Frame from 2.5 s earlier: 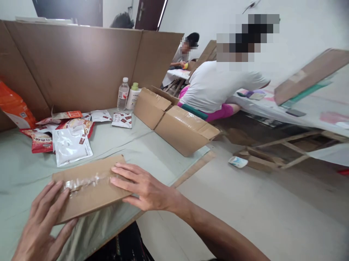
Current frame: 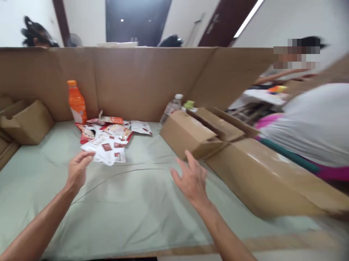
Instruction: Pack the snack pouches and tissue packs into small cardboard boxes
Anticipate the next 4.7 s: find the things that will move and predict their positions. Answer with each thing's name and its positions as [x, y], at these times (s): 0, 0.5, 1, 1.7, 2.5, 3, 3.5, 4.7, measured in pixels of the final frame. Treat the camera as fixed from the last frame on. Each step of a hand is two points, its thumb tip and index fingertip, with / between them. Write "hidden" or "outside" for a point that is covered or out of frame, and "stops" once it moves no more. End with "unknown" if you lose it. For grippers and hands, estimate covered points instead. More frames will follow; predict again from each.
small cardboard box with frayed flaps: [28, 122] [28, 122] [9, 132] [58, 198] [88, 194] [79, 194] [64, 193] [90, 197]
orange-red and cream snack pouch: [111, 120] [111, 120] [111, 120] [111, 120] [111, 120] [105, 119] [102, 128] [79, 187]
left hand: [94, 158]/[94, 160] [47, 135]/[43, 131] [27, 132]/[20, 139] [36, 219]/[41, 217] [49, 216]/[58, 211] unknown

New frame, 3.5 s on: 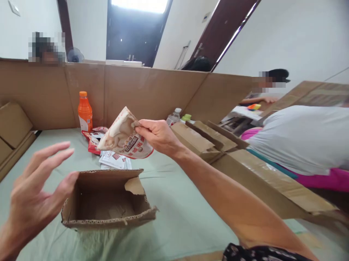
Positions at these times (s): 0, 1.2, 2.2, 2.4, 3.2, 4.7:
small cardboard box with frayed flaps: [106, 199] [112, 205] [112, 204] [112, 207] [116, 203] [114, 196]
white pouch with chocolate print: [113, 159] [113, 159] [113, 159] [113, 159] hidden [109, 201]
white pouch with chocolate print: [121, 165] [121, 165] [121, 165] [121, 165] hidden [117, 155]
orange-red and cream snack pouch: [125, 136] [109, 194] [122, 209] stops
left hand: [78, 167]/[80, 144] [78, 227]/[86, 231] [79, 229]/[95, 228] [79, 232]/[97, 224] [85, 228]/[96, 229] [96, 218]/[97, 212]
right hand: [134, 128]/[143, 136] [119, 186]/[127, 194] [142, 159]/[132, 159] [130, 157]/[121, 152] unknown

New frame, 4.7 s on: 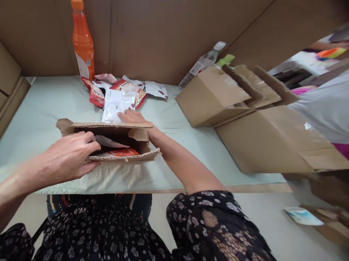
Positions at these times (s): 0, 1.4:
white pouch with chocolate print: [117, 106] [120, 124]
left hand: [94, 159]/[95, 155] [92, 163]/[100, 163]
right hand: [120, 124]/[119, 116] [136, 134]/[131, 139]

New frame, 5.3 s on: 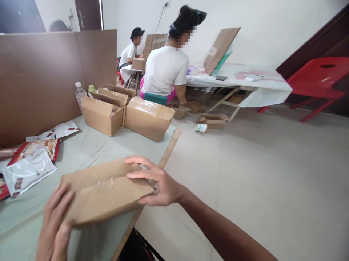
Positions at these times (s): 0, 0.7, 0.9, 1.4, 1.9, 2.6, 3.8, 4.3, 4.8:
small cardboard box with frayed flaps: [106, 191] [138, 132] [138, 143] stops
white pouch with chocolate print: [66, 130] [66, 130] [66, 130] [66, 130] [51, 125] [12, 220] stops
left hand: [75, 203]/[81, 180] [73, 233]/[78, 213] [51, 252]/[58, 233] [60, 251]/[62, 235] [62, 251]/[63, 235] [61, 252]/[63, 235] outside/[55, 245] unknown
right hand: [135, 204]/[125, 178] [151, 143]/[164, 124] [144, 174]/[142, 163] [80, 150]/[75, 141] [66, 129]/[58, 126] [64, 151]/[66, 148] [68, 159]/[68, 159] unknown

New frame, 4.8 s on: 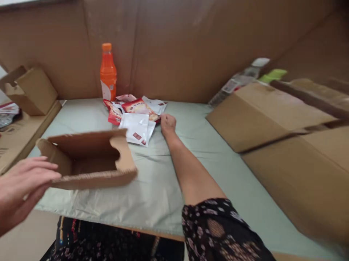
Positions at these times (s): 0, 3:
small cardboard box with torn flaps: [87, 159] [137, 163]
large red walnut snack pouch: [141, 109] [96, 152]
left hand: [44, 179]/[59, 172] [105, 183]/[97, 141]
right hand: [158, 113]/[160, 114] [150, 158]/[144, 162]

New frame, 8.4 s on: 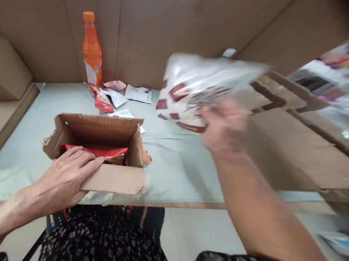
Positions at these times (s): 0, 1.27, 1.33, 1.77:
small cardboard box with torn flaps: [98, 151] [87, 150] [88, 150] [97, 152]
left hand: [82, 180]/[102, 162] [83, 178]/[96, 153] [82, 176]/[96, 152] [88, 180]/[100, 157]

